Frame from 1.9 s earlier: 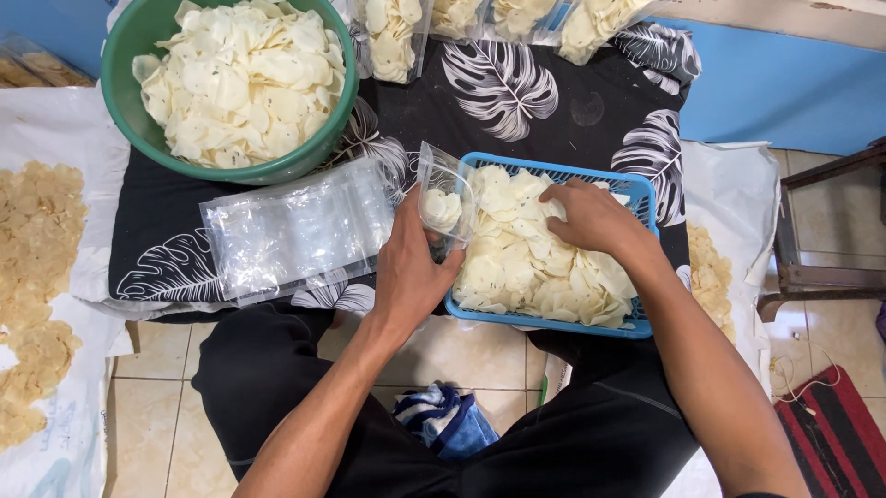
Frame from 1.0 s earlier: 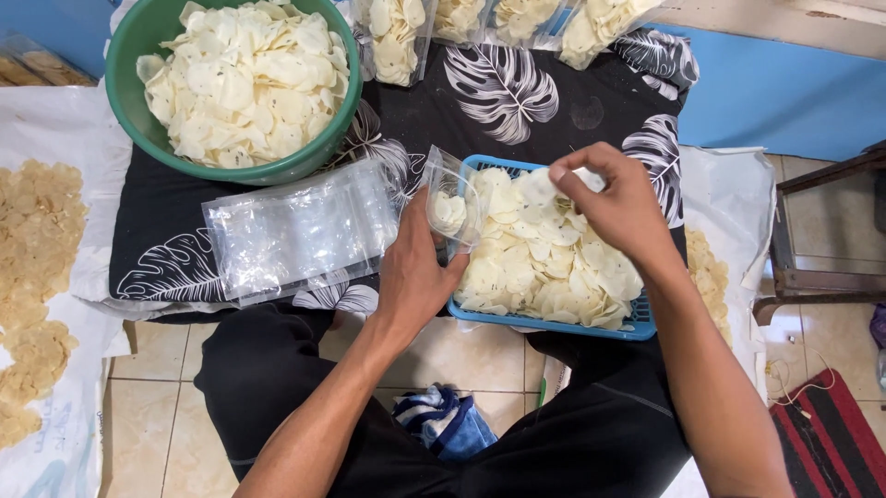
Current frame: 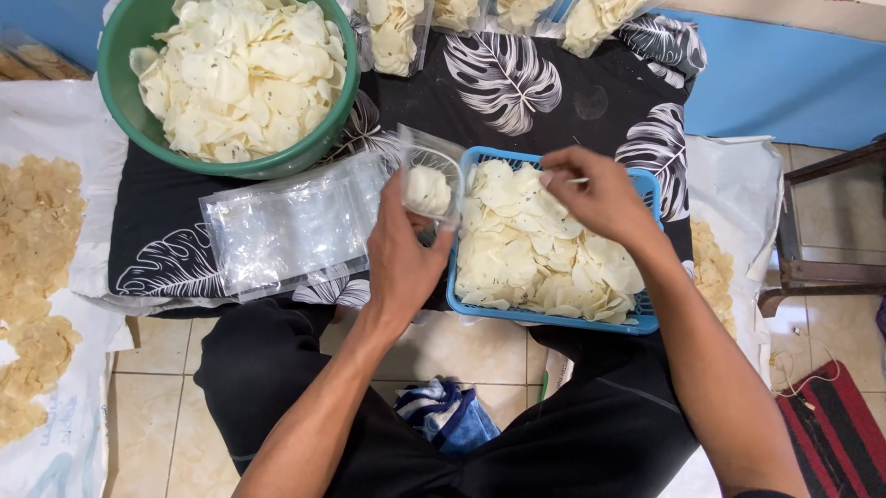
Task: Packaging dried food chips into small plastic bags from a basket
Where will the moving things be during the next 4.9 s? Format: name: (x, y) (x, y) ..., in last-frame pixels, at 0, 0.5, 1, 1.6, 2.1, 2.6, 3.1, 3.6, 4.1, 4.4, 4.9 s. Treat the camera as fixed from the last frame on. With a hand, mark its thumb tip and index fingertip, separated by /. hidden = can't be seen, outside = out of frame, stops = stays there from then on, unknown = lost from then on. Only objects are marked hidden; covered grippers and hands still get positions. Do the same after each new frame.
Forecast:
clear plastic bag of chips: (429, 183) (440, 194) (447, 197) (453, 201) (451, 201) (428, 186) (438, 194) (441, 196) (446, 198) stops
pale dried chip: hidden hidden hidden hidden hidden hidden hidden hidden (538, 184) (529, 183) (545, 155)
left hand: (455, 217)/(404, 163) (460, 238)/(418, 176) (462, 240)/(428, 178) (465, 244)/(431, 181) (466, 244)/(431, 182) (454, 225)/(401, 169) (461, 233)/(417, 174) (459, 237)/(420, 177) (461, 240)/(423, 178) stops
right hand: (546, 182)/(546, 164) (548, 205)/(537, 196) (533, 234)/(528, 220) (541, 174)/(542, 163) (518, 186)/(506, 177) (521, 238)/(512, 181) (544, 206)/(537, 175) (557, 183)/(539, 175) (528, 186)/(527, 178) (535, 192)/(528, 184) (541, 168)/(545, 156)

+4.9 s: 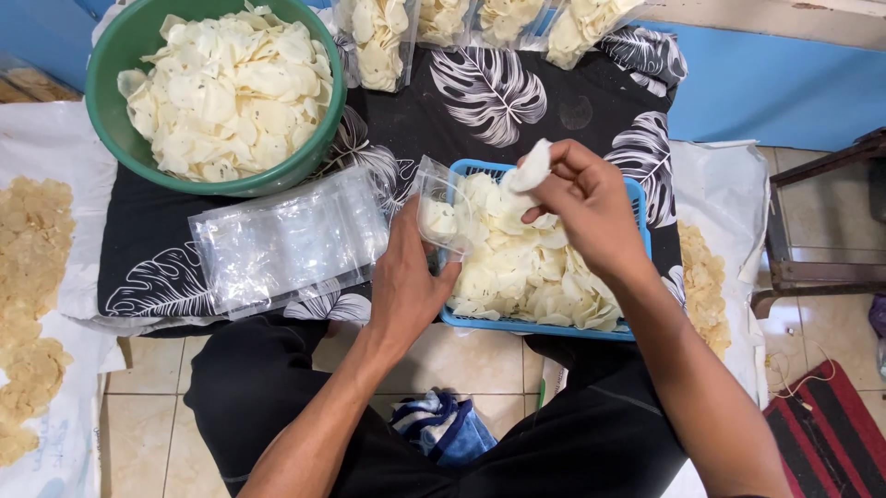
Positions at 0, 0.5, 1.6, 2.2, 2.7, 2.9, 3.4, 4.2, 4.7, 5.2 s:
clear plastic bag of chips: (442, 213) (448, 214) (431, 206) (443, 213) (414, 202) (416, 203) (429, 209) (435, 211) (439, 213) (442, 214)
pale dried chip: hidden hidden hidden hidden hidden hidden hidden (539, 210) (477, 190) hidden
left hand: (456, 254)/(418, 193) (457, 258)/(424, 199) (449, 254)/(407, 191) (455, 255)/(419, 196) (438, 237)/(380, 180) (446, 240)/(385, 188) (450, 247)/(402, 192) (451, 251)/(412, 194) stops
right hand: (527, 180)/(530, 168) (493, 211)/(470, 175) (550, 197)/(546, 184) (482, 189)/(479, 174) (511, 232)/(506, 202) (477, 297)/(464, 213) (534, 230)/(529, 198) (537, 214)/(530, 208) (501, 190)/(501, 168) (519, 173)/(502, 157)

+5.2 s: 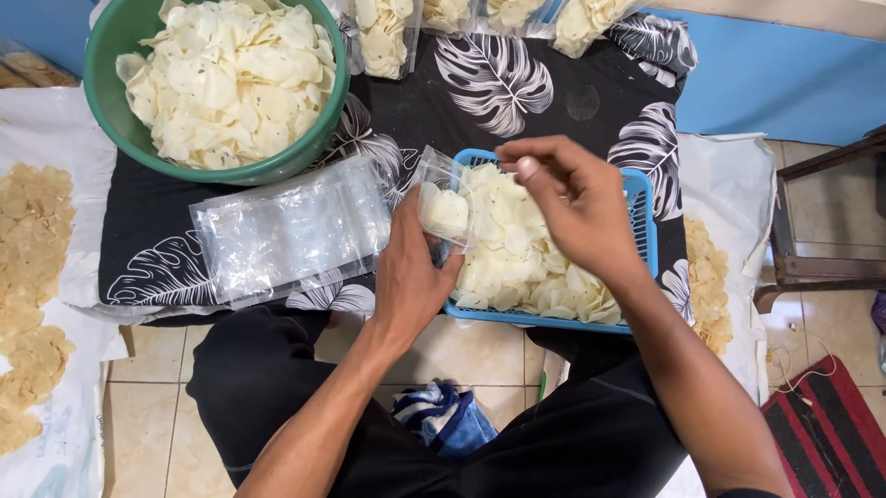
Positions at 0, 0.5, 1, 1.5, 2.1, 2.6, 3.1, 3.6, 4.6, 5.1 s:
clear plastic bag of chips: (446, 205) (419, 187) (438, 201) (441, 201) (442, 202) (444, 203) (445, 204) (427, 198) (441, 207) (443, 209)
left hand: (459, 246)/(420, 186) (442, 228)/(391, 176) (453, 242)/(413, 183) (456, 242)/(417, 185) (457, 244)/(420, 184) (460, 245)/(423, 183) (459, 247)/(424, 185) (447, 237)/(397, 172) (458, 249)/(420, 184) (457, 253)/(421, 188)
right hand: (526, 164)/(509, 147) (494, 257)/(492, 210) (524, 203)/(527, 183) (522, 227)/(523, 199) (519, 231)/(517, 200) (524, 174)/(525, 146) (499, 183)/(486, 148) (533, 211)/(531, 190) (513, 190)/(523, 145) (488, 183)/(483, 149)

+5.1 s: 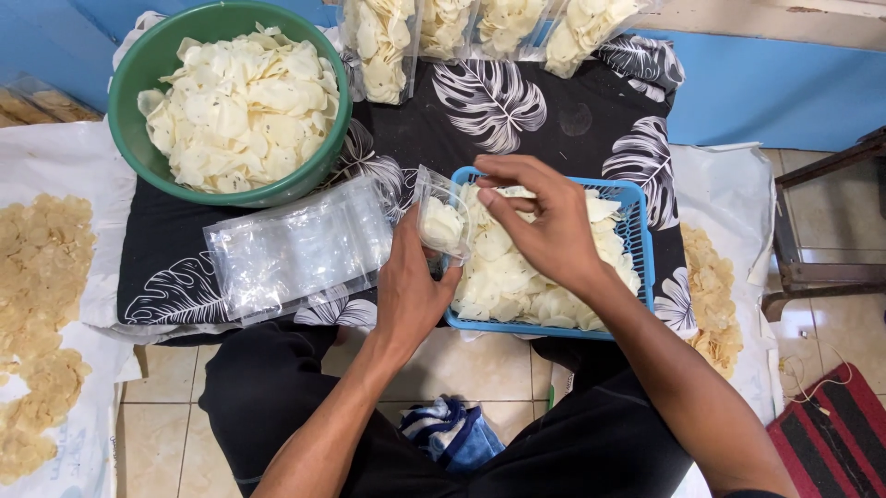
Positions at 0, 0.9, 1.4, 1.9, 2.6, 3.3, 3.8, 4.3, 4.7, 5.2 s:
clear plastic bag of chips: (443, 220) (434, 214) (436, 214) (442, 214) (444, 213) (442, 214) (439, 212) (444, 198) (469, 169) (459, 192)
pale dried chip: hidden hidden (526, 221) (474, 193) hidden hidden hidden hidden hidden hidden
left hand: (458, 261)/(422, 201) (453, 252)/(413, 196) (454, 253)/(415, 197) (459, 254)/(422, 197) (452, 263)/(419, 203) (455, 258)/(417, 200) (456, 259)/(414, 198) (468, 260)/(395, 184) (392, 216)/(402, 195) (374, 207)/(384, 203)
right hand: (484, 193)/(477, 162) (518, 212)/(524, 210) (526, 229)/(525, 215) (485, 199)/(488, 165) (447, 260)/(463, 218) (449, 247)/(458, 216) (454, 248)/(445, 217) (466, 222)/(460, 226) (546, 178)/(538, 185) (516, 220)/(528, 190)

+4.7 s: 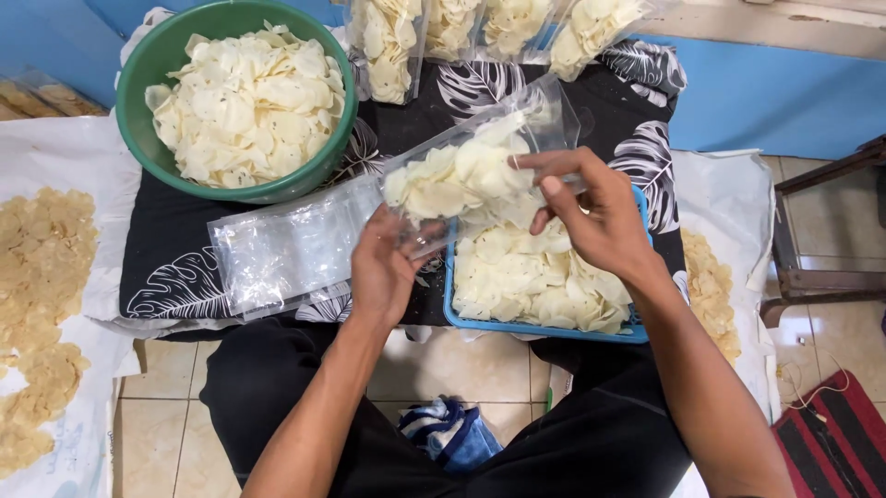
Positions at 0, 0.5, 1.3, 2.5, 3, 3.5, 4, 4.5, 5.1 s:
clear plastic bag of chips: (471, 169) (461, 191) (463, 196) (476, 199) (475, 203) (471, 200) (470, 200) (462, 197) (457, 191)
left hand: (394, 215)/(404, 194) (376, 205)/(386, 201) (441, 231)/(381, 175) (477, 240)/(466, 160) (475, 241)/(463, 157) (473, 242)/(462, 153) (468, 244)/(466, 156) (456, 236)/(446, 165) (461, 234)/(440, 161)
right hand: (547, 177)/(539, 185) (517, 219)/(529, 190) (511, 212)/(504, 205) (483, 233)/(476, 207) (483, 236)/(482, 195) (482, 239)/(481, 242) (482, 239)/(481, 237) (519, 189)/(503, 175) (532, 208)/(527, 196)

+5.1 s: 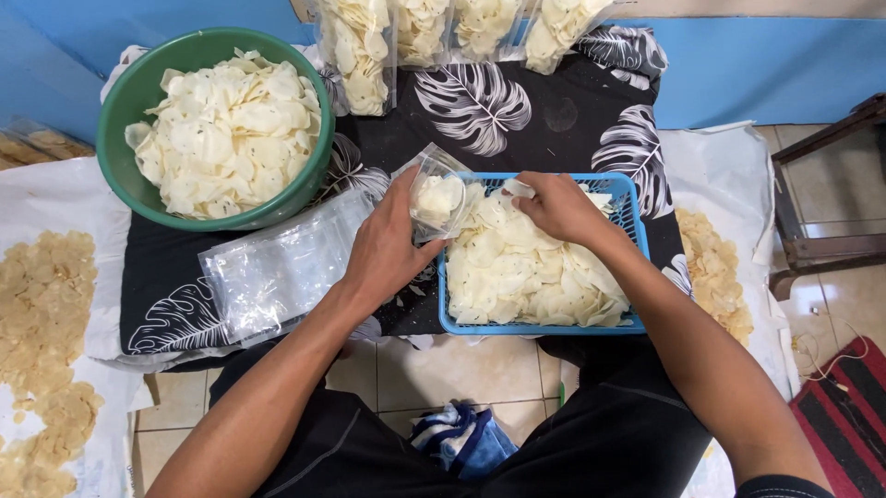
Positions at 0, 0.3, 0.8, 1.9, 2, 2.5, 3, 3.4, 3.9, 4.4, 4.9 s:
pale dried chip: (519, 188) (536, 177) (488, 196) hidden hidden hidden hidden hidden hidden hidden hidden
left hand: (445, 239)/(417, 167) (448, 242)/(423, 173) (447, 247)/(427, 179) (448, 250)/(440, 179) (448, 250)/(440, 179) (446, 250)/(436, 180) (447, 256)/(442, 187) (443, 240)/(420, 169) (443, 237)/(409, 173) (439, 239)/(417, 174) (444, 244)/(426, 178)
right hand: (519, 204)/(514, 192) (522, 187)/(515, 185) (482, 192)/(475, 184) (465, 178)/(474, 183) (466, 182)/(472, 185) (483, 206)/(476, 188) (475, 243)/(470, 246) (487, 190)/(486, 186) (507, 233)/(501, 207) (525, 217)/(518, 203) (525, 204)/(523, 194)

